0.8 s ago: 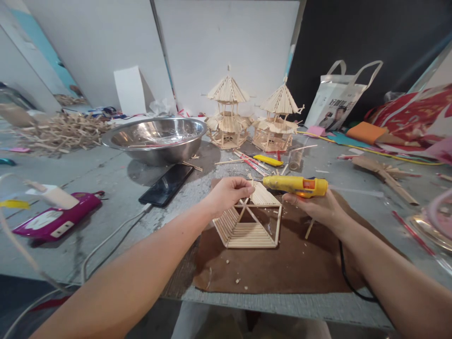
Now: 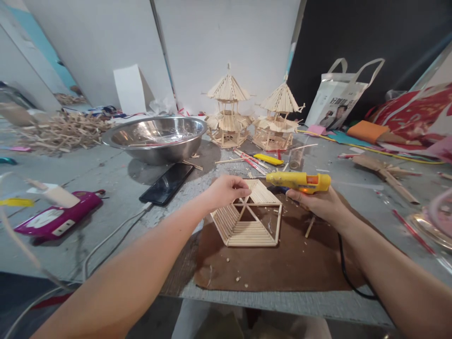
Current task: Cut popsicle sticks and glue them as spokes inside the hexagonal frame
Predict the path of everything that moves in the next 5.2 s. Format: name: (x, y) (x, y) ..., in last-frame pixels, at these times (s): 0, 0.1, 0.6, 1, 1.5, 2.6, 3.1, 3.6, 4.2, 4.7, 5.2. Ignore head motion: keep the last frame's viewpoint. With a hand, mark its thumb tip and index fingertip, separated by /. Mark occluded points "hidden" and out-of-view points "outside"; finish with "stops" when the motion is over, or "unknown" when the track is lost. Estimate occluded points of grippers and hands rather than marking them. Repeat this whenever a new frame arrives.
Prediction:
short wooden stick piece: (249, 191) (249, 199) (252, 212) (252, 213) (251, 215) (252, 217) stops
left hand: (251, 194)/(248, 197) (250, 202)/(248, 204) (249, 216)/(250, 218) (248, 217)/(249, 220) (251, 218)/(250, 220) stops

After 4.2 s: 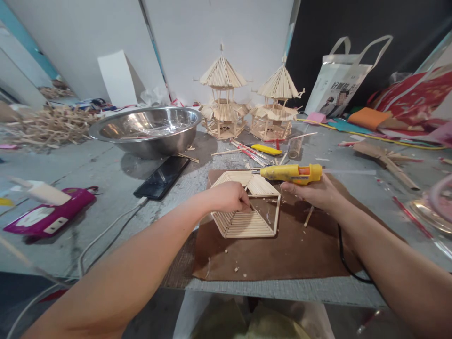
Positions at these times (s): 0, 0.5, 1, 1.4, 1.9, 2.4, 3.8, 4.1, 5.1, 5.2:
yellow hot glue gun: (295, 173) (295, 173) (295, 173) (295, 173) (295, 173) (327, 145) (309, 154) stops
left hand: (249, 211)/(248, 213) (249, 211)/(248, 212) (249, 211)/(248, 212) (249, 211)/(249, 212) (249, 209)/(248, 212) (247, 187)/(244, 193) (234, 178)/(234, 182) (233, 175)/(232, 179) (226, 173)/(230, 175) (224, 172)/(229, 173)
right hand: (281, 186)/(279, 180) (282, 187)/(278, 178) (282, 186)/(277, 177) (282, 186)/(277, 176) (282, 186)/(279, 178) (307, 158)/(311, 160) (311, 149)/(314, 152) (290, 172)/(286, 173) (237, 158)/(236, 152) (238, 156)/(238, 152)

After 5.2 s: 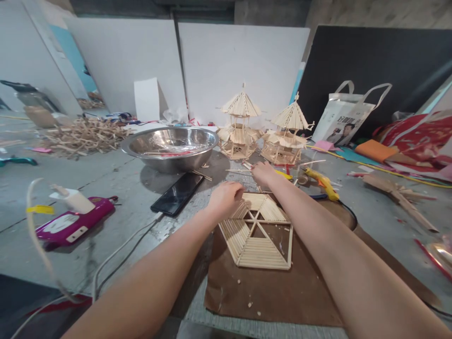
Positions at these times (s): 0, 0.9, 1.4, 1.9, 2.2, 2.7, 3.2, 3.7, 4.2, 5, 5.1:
long wooden stick: (241, 172) (283, 225) (280, 225) (275, 232) (275, 235) (276, 237) (276, 237) (272, 237) stops
left hand: (241, 192)/(244, 194) (272, 227)/(269, 225) (271, 227)/(267, 230) (262, 219)/(254, 224) (262, 225)/(259, 229) (263, 230)/(257, 235) (263, 235)/(258, 237) (262, 234)/(256, 238) (262, 233)/(255, 238) (263, 229)/(258, 233) (264, 228)/(260, 233)
right hand: (252, 177)/(251, 173) (305, 226)/(298, 226) (290, 228)/(284, 225) (288, 234)/(282, 232) (287, 236)/(281, 235) (287, 238)/(280, 236) (288, 237)/(280, 236) (279, 237)/(276, 237) (273, 236)/(273, 239) stops

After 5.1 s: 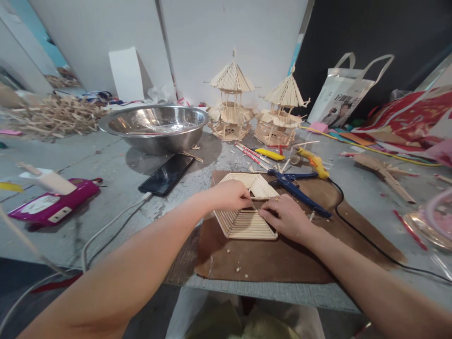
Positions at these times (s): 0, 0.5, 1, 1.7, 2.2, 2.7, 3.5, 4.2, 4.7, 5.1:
blue ratchet cutter: (290, 185) (290, 185) (290, 185) (292, 184) (290, 183) (317, 155) (317, 173) (314, 177) (293, 181) (279, 188)
long wooden stick: (256, 210) (258, 204) (264, 199) (257, 149) (256, 146) (260, 147) (280, 159) (275, 155) (284, 150) (296, 168)
left hand: (251, 205)/(248, 210) (257, 207)/(253, 211) (262, 203)/(253, 207) (238, 163)/(236, 171) (237, 161)/(236, 168) (241, 164)/(236, 177) (257, 177)/(256, 188) (253, 173)/(252, 184) (255, 172)/(254, 183) (262, 185)/(261, 195)
right hand: (261, 212)/(261, 215) (262, 210)/(263, 214) (266, 204)/(265, 208) (303, 179)/(302, 171) (294, 193)/(295, 188) (307, 177)/(312, 171) (296, 204)/(290, 184) (292, 216)/(282, 193) (298, 199)/(294, 175) (288, 207)/(280, 182)

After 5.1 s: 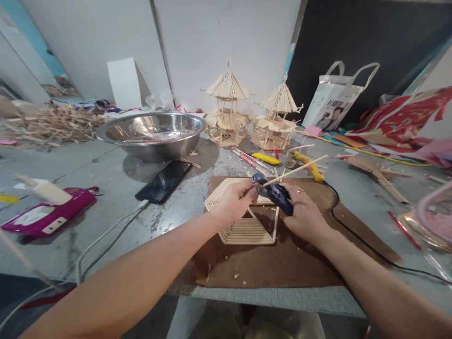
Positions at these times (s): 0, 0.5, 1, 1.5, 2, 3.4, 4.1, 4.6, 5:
blue ratchet cutter: (275, 193) (275, 194) (274, 195) (275, 195) (275, 196) (267, 176) (288, 178) (284, 184) (285, 185)
long wooden stick: (291, 172) (290, 172) (290, 171) (290, 171) (290, 172) hidden (259, 176) stops
short wooden stick piece: hidden hidden hidden hidden hidden (245, 184) (249, 186) (251, 188) (253, 195)
left hand: (258, 190)/(259, 200) (257, 191)/(257, 204) (259, 190)/(255, 205) (261, 191)/(254, 205) (262, 191)/(255, 204) (244, 184)/(239, 191) (246, 188)/(242, 195) (252, 191)/(246, 203) (254, 198)/(254, 203)
right hand: (285, 211)/(277, 187) (285, 212)/(276, 190) (283, 213)/(277, 191) (284, 211)/(278, 192) (284, 211)/(278, 194) (269, 196)/(277, 200) (284, 187)/(299, 186) (283, 190)/(297, 184) (279, 191)/(277, 182)

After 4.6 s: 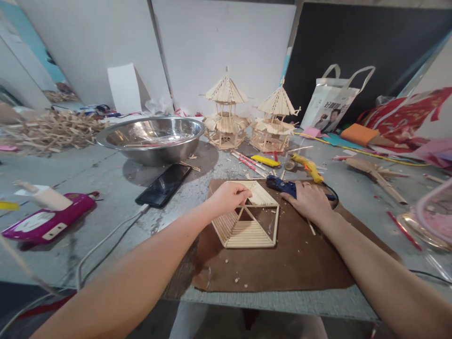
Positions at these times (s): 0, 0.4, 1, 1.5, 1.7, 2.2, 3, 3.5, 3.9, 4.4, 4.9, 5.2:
short wooden stick piece: (251, 191) (253, 198) (258, 206) (253, 208) (250, 212) (251, 213) (251, 216) stops
left hand: (252, 194)/(247, 205) (254, 201)/(254, 205) (257, 208)/(255, 209) (250, 220)/(248, 220) (250, 218)/(248, 220) (250, 219)/(249, 220) (249, 218)/(249, 219) (249, 218)/(250, 219) (249, 218)/(249, 220) (250, 219)/(249, 220) stops
right hand: (282, 192)/(297, 186) (279, 193)/(277, 185) (264, 206)/(263, 208) (264, 211)/(263, 210) (265, 211)/(263, 211) (266, 212)/(262, 212) (267, 221)/(254, 221) (268, 221)/(254, 222) (267, 222)/(253, 223) (266, 223)/(252, 224) (272, 216)/(257, 213) (285, 197)/(276, 193)

